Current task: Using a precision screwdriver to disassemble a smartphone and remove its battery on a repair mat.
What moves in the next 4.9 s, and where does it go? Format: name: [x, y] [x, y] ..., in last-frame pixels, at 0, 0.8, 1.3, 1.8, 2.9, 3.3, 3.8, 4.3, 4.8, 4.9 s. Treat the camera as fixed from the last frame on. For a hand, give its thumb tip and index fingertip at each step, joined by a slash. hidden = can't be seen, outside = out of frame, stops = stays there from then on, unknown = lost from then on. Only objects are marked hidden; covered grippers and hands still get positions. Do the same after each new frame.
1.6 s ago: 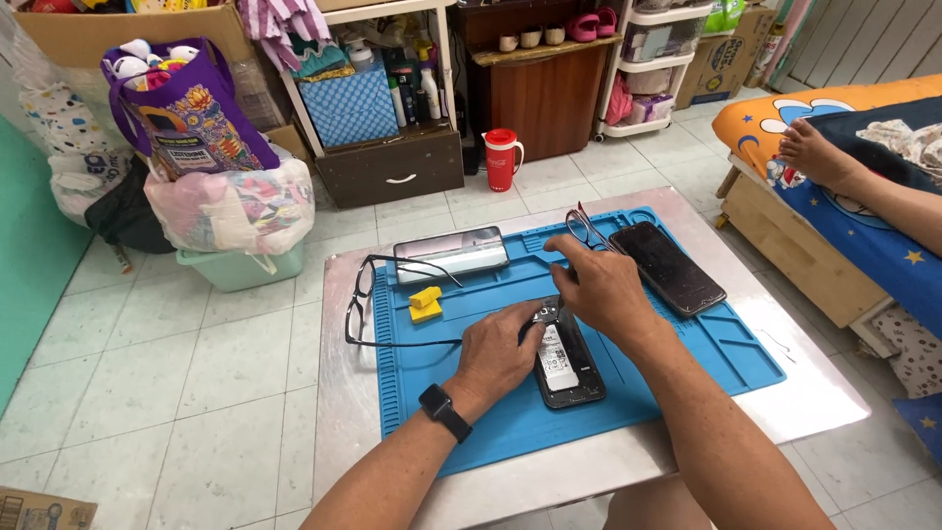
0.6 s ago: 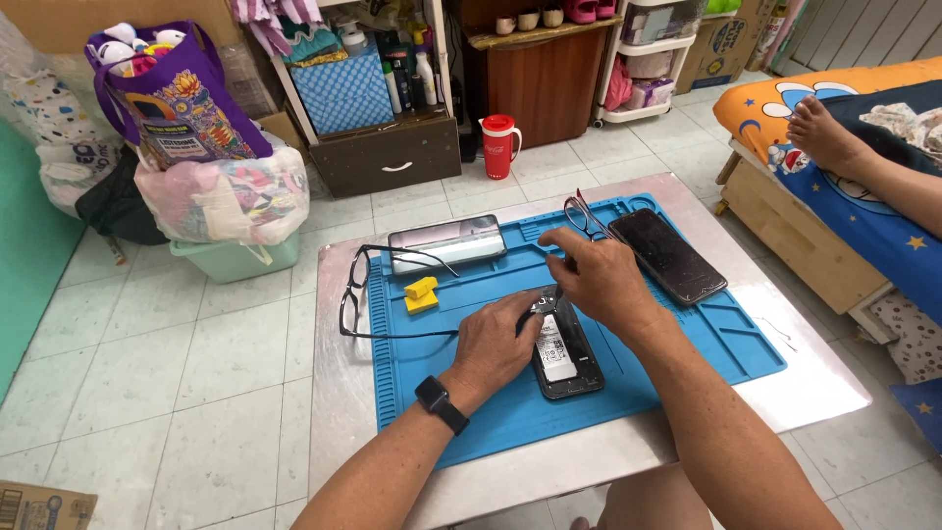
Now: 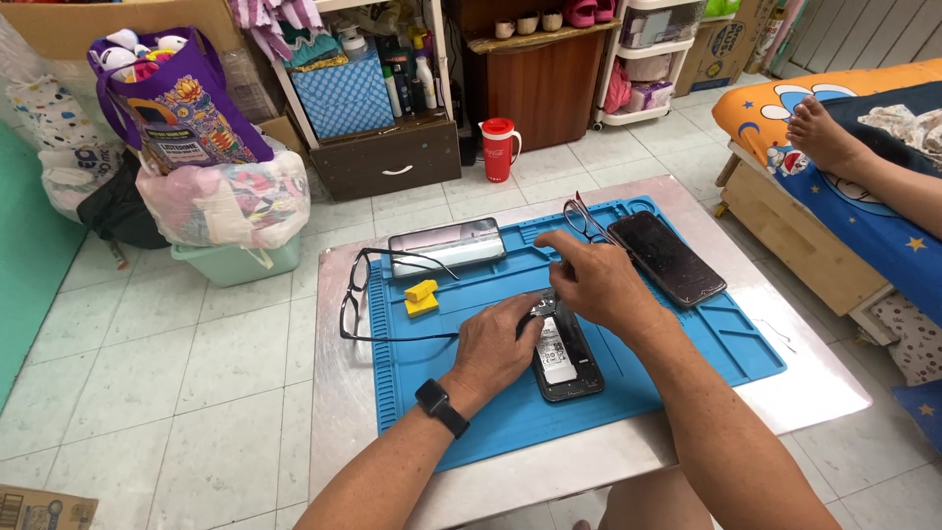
right hand: [556, 264]/[536, 242] [557, 260]/[533, 239] [553, 273]/[527, 239] [546, 263]/[533, 228] [554, 269]/[527, 235] [531, 270]/[523, 231] [540, 269]/[516, 241] [526, 269]/[513, 244] [540, 257]/[526, 244] [543, 260]/[530, 243]

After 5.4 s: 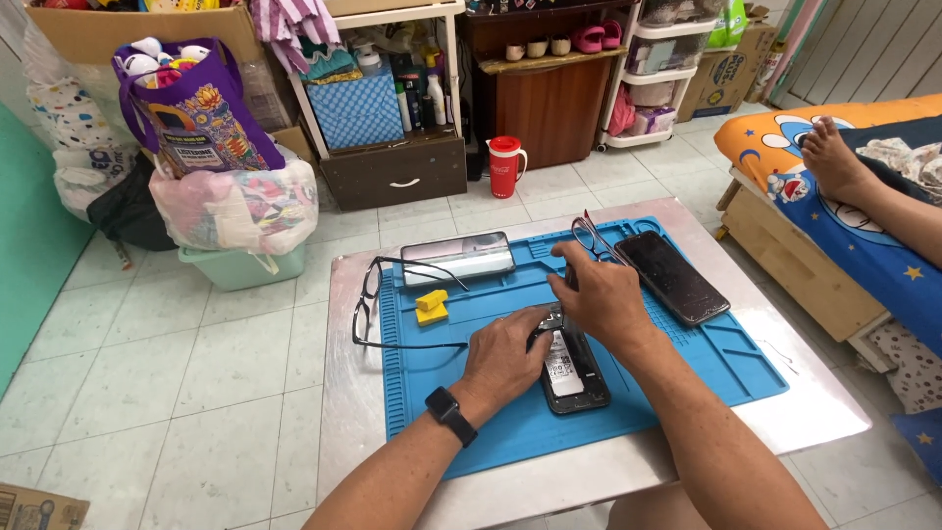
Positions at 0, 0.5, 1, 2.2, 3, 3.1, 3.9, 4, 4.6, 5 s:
dark precision screwdriver: [570, 280] [558, 297] stops
right hand: [557, 276]/[553, 255] [548, 287]/[523, 258] [547, 271]/[535, 253] [547, 286]/[527, 253] [554, 284]/[539, 257] stops

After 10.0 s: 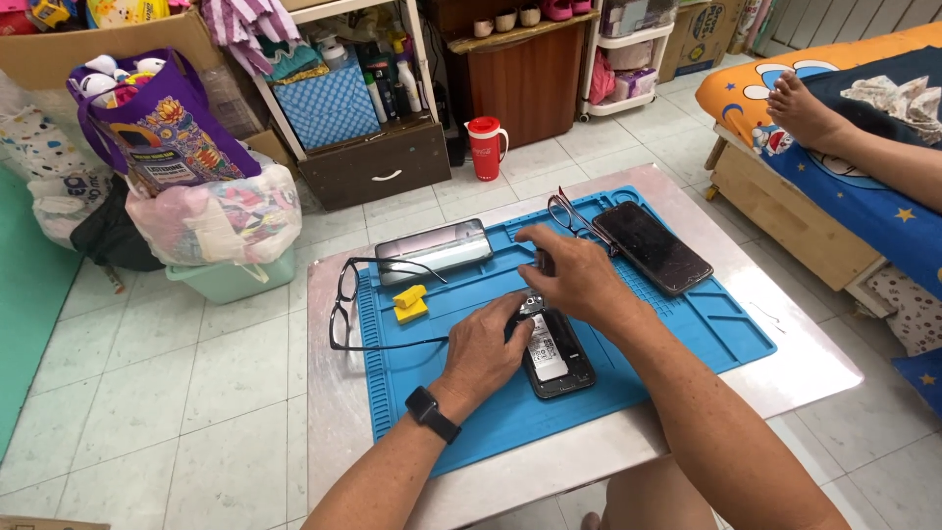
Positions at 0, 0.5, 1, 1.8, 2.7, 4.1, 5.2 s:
right hand: [527, 266]/[512, 238] [528, 265]/[511, 237] [532, 261]/[514, 240] [532, 258]/[514, 238] [540, 263]/[515, 234] [535, 265]/[531, 254] [535, 272]/[508, 247]

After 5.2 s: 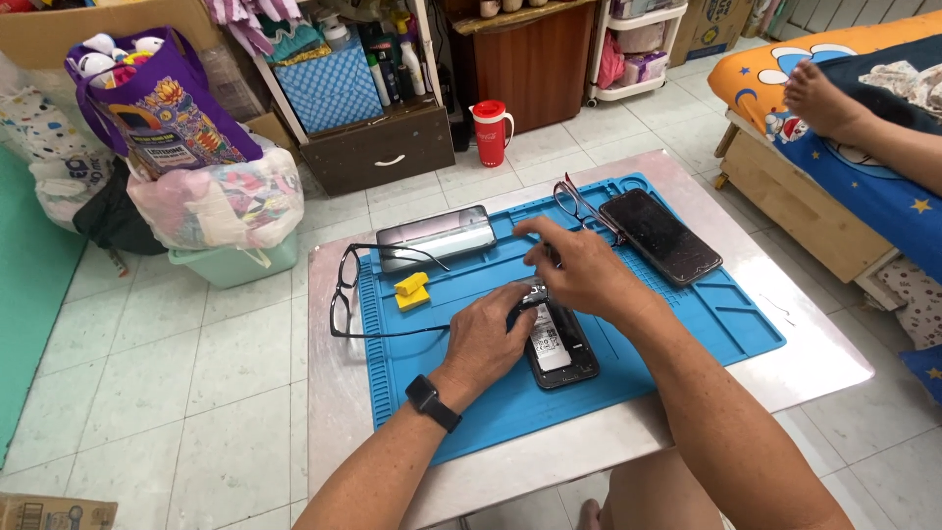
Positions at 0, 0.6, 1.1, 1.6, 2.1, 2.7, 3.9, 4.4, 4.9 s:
right hand: [540, 260]/[513, 234] [543, 251]/[522, 221] [534, 264]/[494, 232] [541, 263]/[506, 228] [537, 252]/[520, 220] [542, 263]/[512, 232] [542, 253]/[531, 226] [538, 253]/[516, 229] [542, 246]/[530, 218]

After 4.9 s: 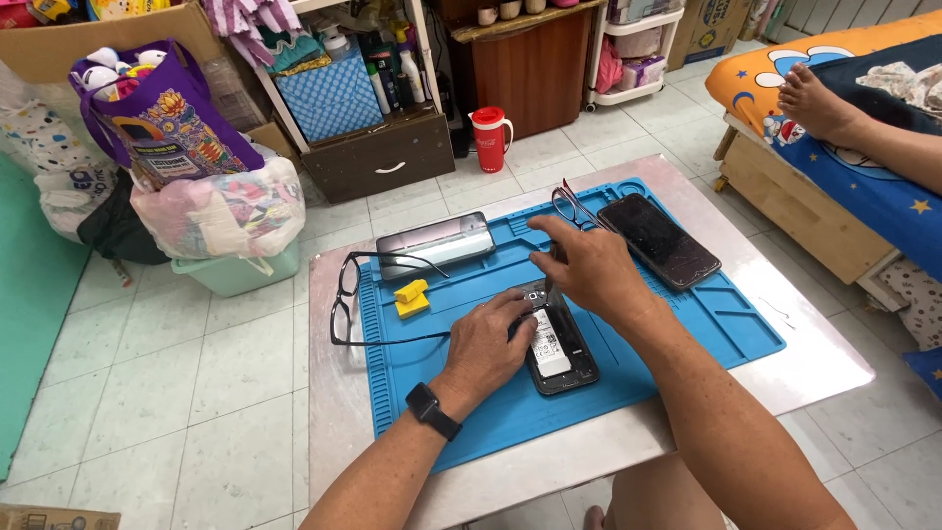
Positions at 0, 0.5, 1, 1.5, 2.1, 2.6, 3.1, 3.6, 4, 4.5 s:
dark precision screwdriver: [553, 264] [548, 264] [536, 277] [540, 268] [540, 270] [542, 267] [544, 266] [545, 261] [559, 256] [555, 259]
right hand: [540, 252]/[527, 224] [534, 258]/[513, 228] [531, 270]/[498, 243] [525, 263]/[510, 226] [537, 267]/[506, 231] [539, 264]/[520, 240] [543, 263]/[525, 239] [533, 253]/[532, 253] [540, 246]/[548, 246] [539, 260]/[533, 238]

